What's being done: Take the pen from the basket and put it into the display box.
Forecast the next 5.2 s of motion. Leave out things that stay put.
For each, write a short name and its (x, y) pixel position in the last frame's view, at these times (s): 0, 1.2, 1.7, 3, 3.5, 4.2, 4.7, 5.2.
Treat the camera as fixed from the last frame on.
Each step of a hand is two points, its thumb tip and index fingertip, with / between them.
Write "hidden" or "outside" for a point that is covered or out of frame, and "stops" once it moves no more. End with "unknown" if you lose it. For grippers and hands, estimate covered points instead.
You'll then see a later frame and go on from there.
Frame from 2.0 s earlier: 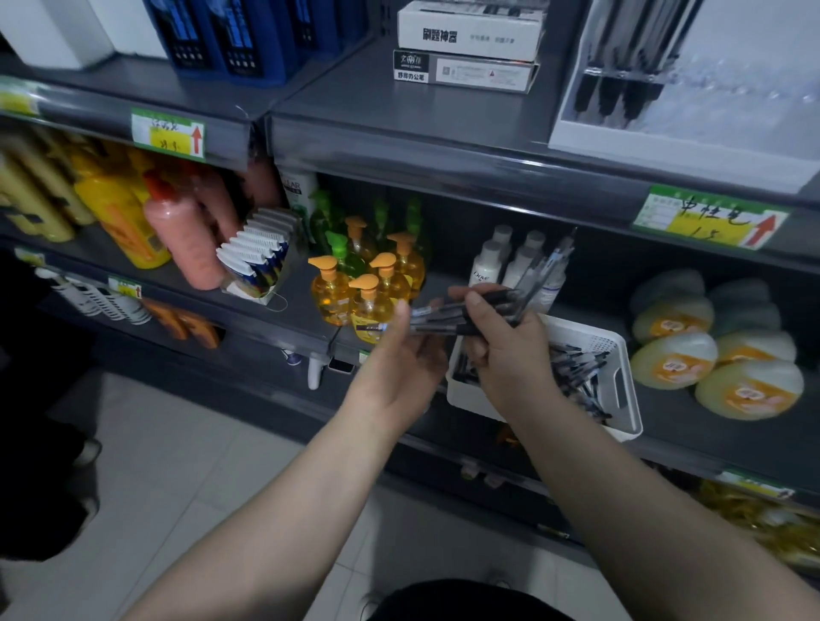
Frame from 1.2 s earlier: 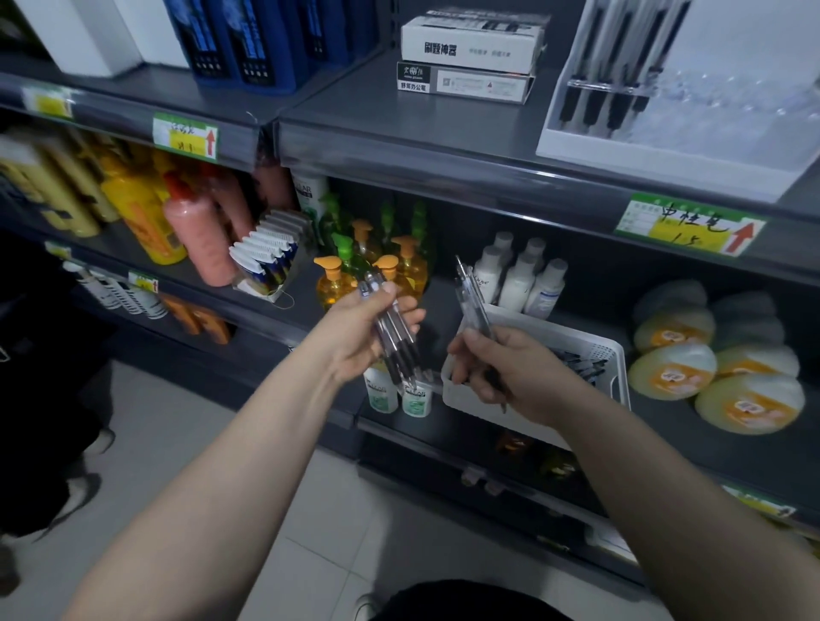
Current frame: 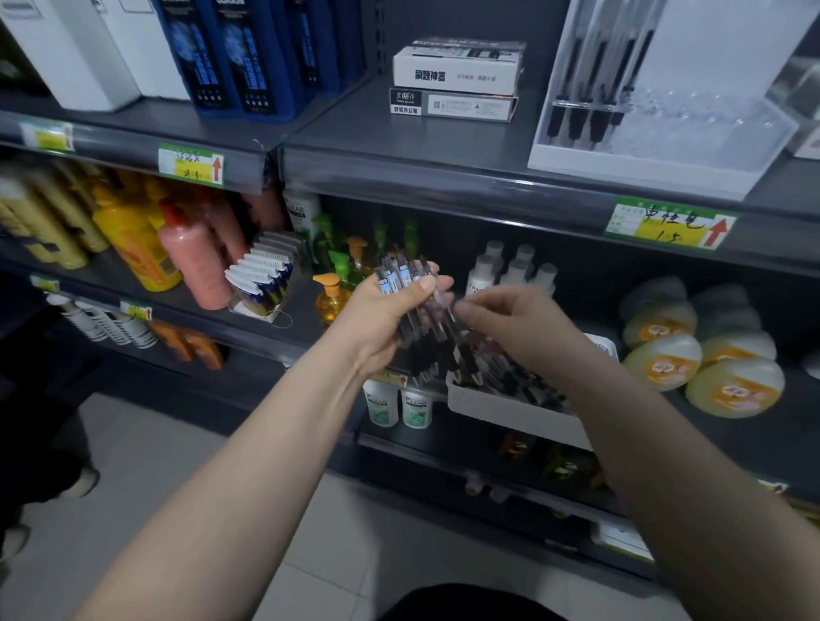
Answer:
bunch of black gel pens: (420, 320) (545, 74) (564, 64) (543, 74) (533, 100) (536, 105) (557, 118) (542, 97)
black gel pen: hidden outside (664, 25) hidden hidden hidden hidden hidden
black gel pen: hidden hidden hidden outside outside (665, 16) hidden hidden
black gel pen: hidden hidden hidden hidden hidden hidden (597, 129) outside
left hand: (431, 280)/(436, 269) outside outside outside (578, 31)/(608, 16) (583, 32)/(625, 16) (609, 36)/(649, 30) (597, 4)/(618, 9)
right hand: (453, 305)/(449, 317) outside (657, 25)/(672, 21) outside outside (678, 28)/(681, 24) (589, 135)/(590, 125) outside

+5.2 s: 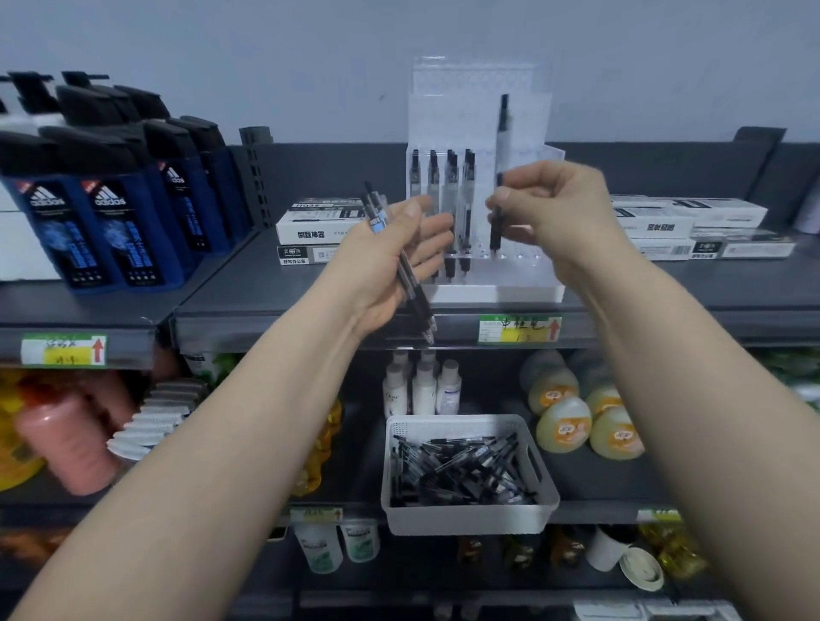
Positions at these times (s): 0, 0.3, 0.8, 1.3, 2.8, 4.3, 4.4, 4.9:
black gel pen: (500, 177) (487, 173) (470, 207) (470, 209) hidden hidden hidden hidden
black gel pen: hidden hidden hidden hidden (509, 188) (487, 188) stops
black gel pen: hidden hidden hidden hidden (451, 233) (471, 275) (480, 281) (486, 238)
left hand: (420, 205)/(436, 203) (420, 208)/(438, 205) (421, 210)/(444, 209) (435, 220)/(464, 219) (459, 198)/(468, 191) (480, 231)/(504, 236) (492, 235)/(509, 244) (487, 238)/(505, 243)
right hand: (494, 196)/(501, 185) (480, 186)/(489, 179) (464, 221)/(471, 217) (472, 236)/(471, 231) (501, 220)/(502, 217) (477, 201)/(471, 197) (496, 197)/(489, 195) (488, 195)/(496, 182)

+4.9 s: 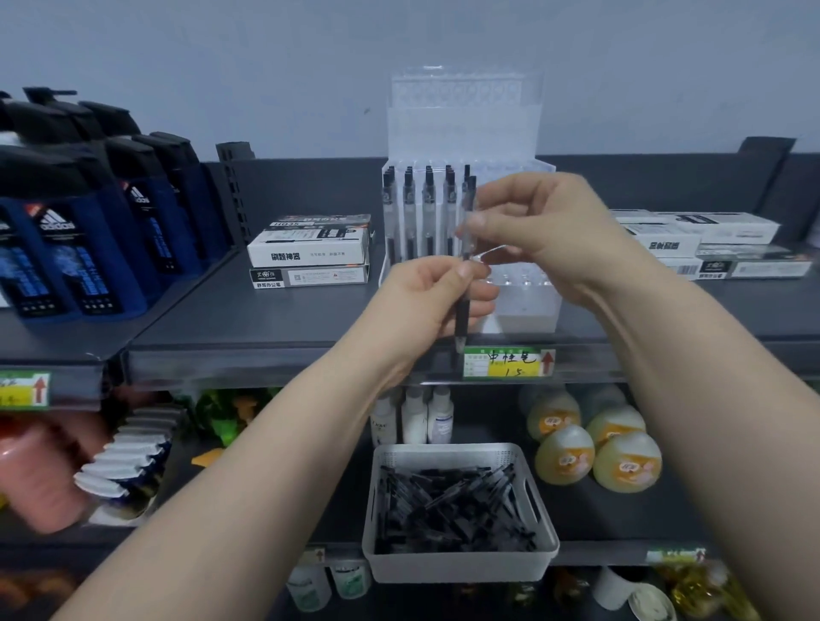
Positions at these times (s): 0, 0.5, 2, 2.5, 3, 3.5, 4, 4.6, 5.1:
black gel pen: (465, 266) (478, 205) hidden hidden hidden hidden hidden hidden hidden
bunch of black gel pens: hidden hidden hidden hidden hidden hidden (418, 477) (388, 517) (308, 545)
small bunch of black gel pens: hidden hidden hidden hidden hidden hidden (470, 441) (403, 477) (339, 500)
left hand: (467, 265)/(487, 272) (405, 266)/(385, 248) (379, 518)/(361, 472) (428, 512)/(410, 472) (405, 518)/(395, 488) (410, 506)/(402, 491) (414, 451)/(427, 450) (378, 474)/(397, 454) (307, 490)/(321, 470)
right hand: (466, 218)/(474, 204) (482, 172)/(490, 162) (491, 493)/(489, 450) (479, 507)/(467, 465) (465, 503)/(457, 487) (481, 486)/(467, 477) (486, 457)/(485, 471) (407, 508)/(399, 531) (360, 538)/(355, 568)

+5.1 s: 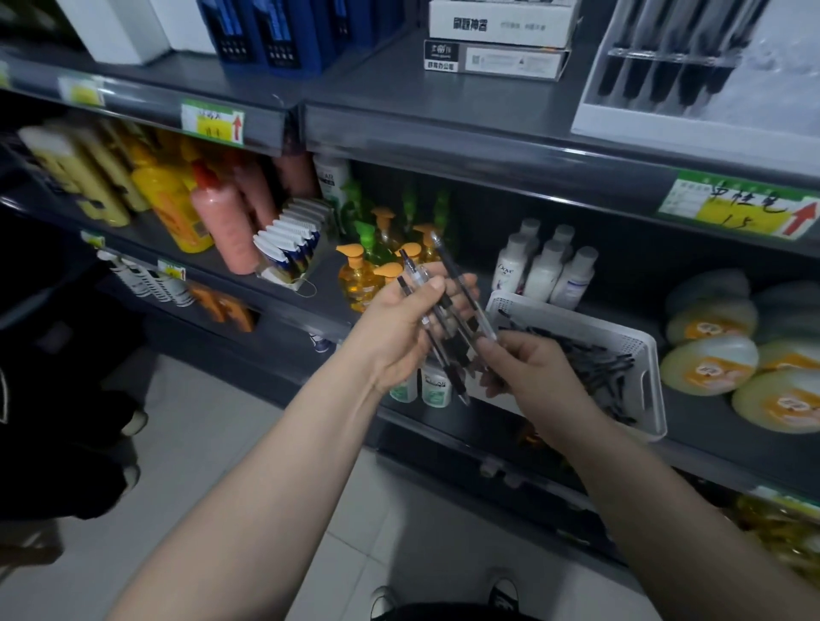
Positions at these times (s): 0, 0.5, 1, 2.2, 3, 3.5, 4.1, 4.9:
bunch of black gel pens: (433, 327) (367, 328) (352, 351) (401, 359) (550, 228) (624, 70) (648, 75) (651, 121)
small bunch of black gel pens: (468, 301) (476, 303) (444, 329) hidden hidden hidden hidden hidden
black gel pen: hidden hidden hidden hidden (665, 153) outside outside hidden
left hand: (443, 281)/(459, 269) (386, 279)/(409, 277) (381, 311)/(398, 317) (431, 323)/(460, 339) (601, 168)/(631, 176) outside outside (765, 33)/(777, 62)
right hand: (479, 340)/(469, 360) (501, 329)/(486, 323) (486, 348)/(483, 366) (431, 294)/(438, 316) (666, 130)/(689, 105) outside outside outside

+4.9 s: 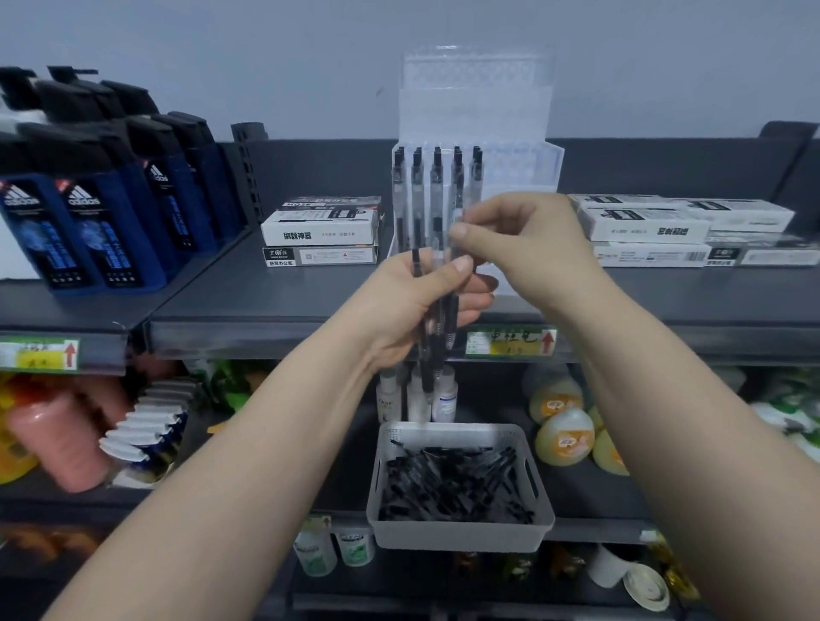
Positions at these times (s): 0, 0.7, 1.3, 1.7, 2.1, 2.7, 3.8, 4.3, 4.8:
bunch of black gel pens: (427, 314) (400, 295) (411, 300) (429, 312) (456, 334) hidden hidden hidden hidden
black gel pen: (454, 282) (508, 185) (477, 219) (478, 210) hidden hidden hidden hidden hidden
black gel pen: hidden hidden hidden hidden (477, 295) (544, 142) (503, 191) stops
black gel pen: hidden hidden hidden hidden hidden (431, 294) (461, 290) (488, 258) (511, 174)
left hand: (467, 262)/(480, 275) (418, 227)/(439, 234) (431, 240)/(454, 247) (457, 248)/(480, 261) (501, 276)/(514, 285) (461, 237)/(481, 238) (507, 271)/(511, 269) (504, 267)/(510, 267) (405, 248)/(395, 230)
right hand: (452, 227)/(457, 226) (507, 171)/(516, 154) (471, 210)/(480, 198) (472, 220)/(477, 213) (477, 230)/(484, 243) (553, 122)/(546, 110) (465, 225)/(472, 231) (488, 220)/(502, 223) (516, 152)/(509, 143)

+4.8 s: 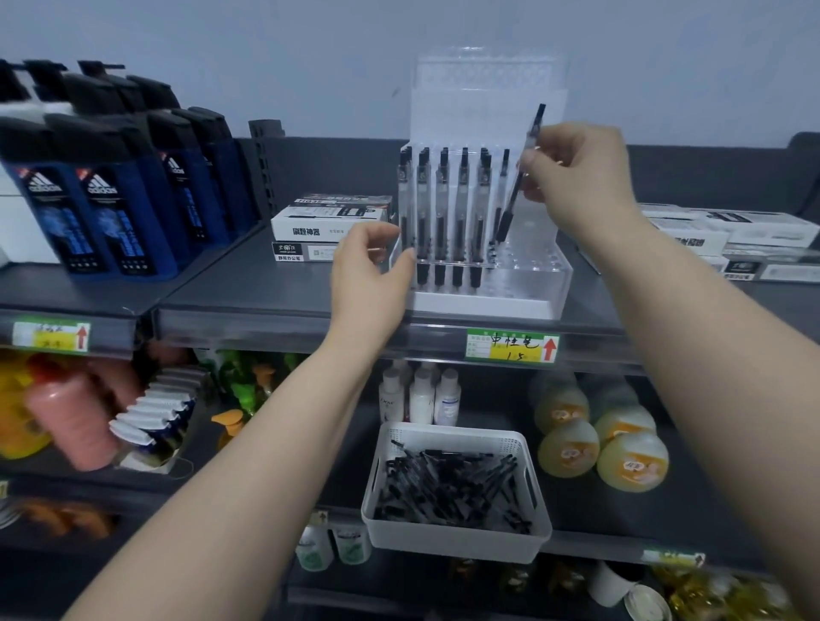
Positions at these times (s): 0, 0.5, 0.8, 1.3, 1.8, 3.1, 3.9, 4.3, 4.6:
black gel pen: (519, 177) (498, 211) (494, 239) (494, 239) (494, 239) hidden hidden hidden hidden
bunch of black gel pens: hidden hidden hidden hidden hidden (406, 438) (371, 460) (319, 470) (285, 469)
pair of black gel pens: hidden hidden hidden hidden hidden (462, 419) (421, 467) (383, 480) (391, 489)
left hand: (407, 247)/(398, 229) (409, 259)/(393, 238) (406, 306)/(401, 262) (373, 461)/(373, 425) (414, 491)/(415, 450) (412, 421)/(398, 411) (370, 431)/(378, 417) (330, 442)/(331, 428) (313, 438)/(316, 434)
right hand: (525, 155)/(518, 145) (496, 201)/(500, 190) (502, 286)/(508, 244) (486, 474)/(486, 431) (493, 486)/(481, 450) (460, 428)/(453, 432) (386, 478)/(390, 469) (345, 493)/(363, 498) (358, 491)/(359, 485)

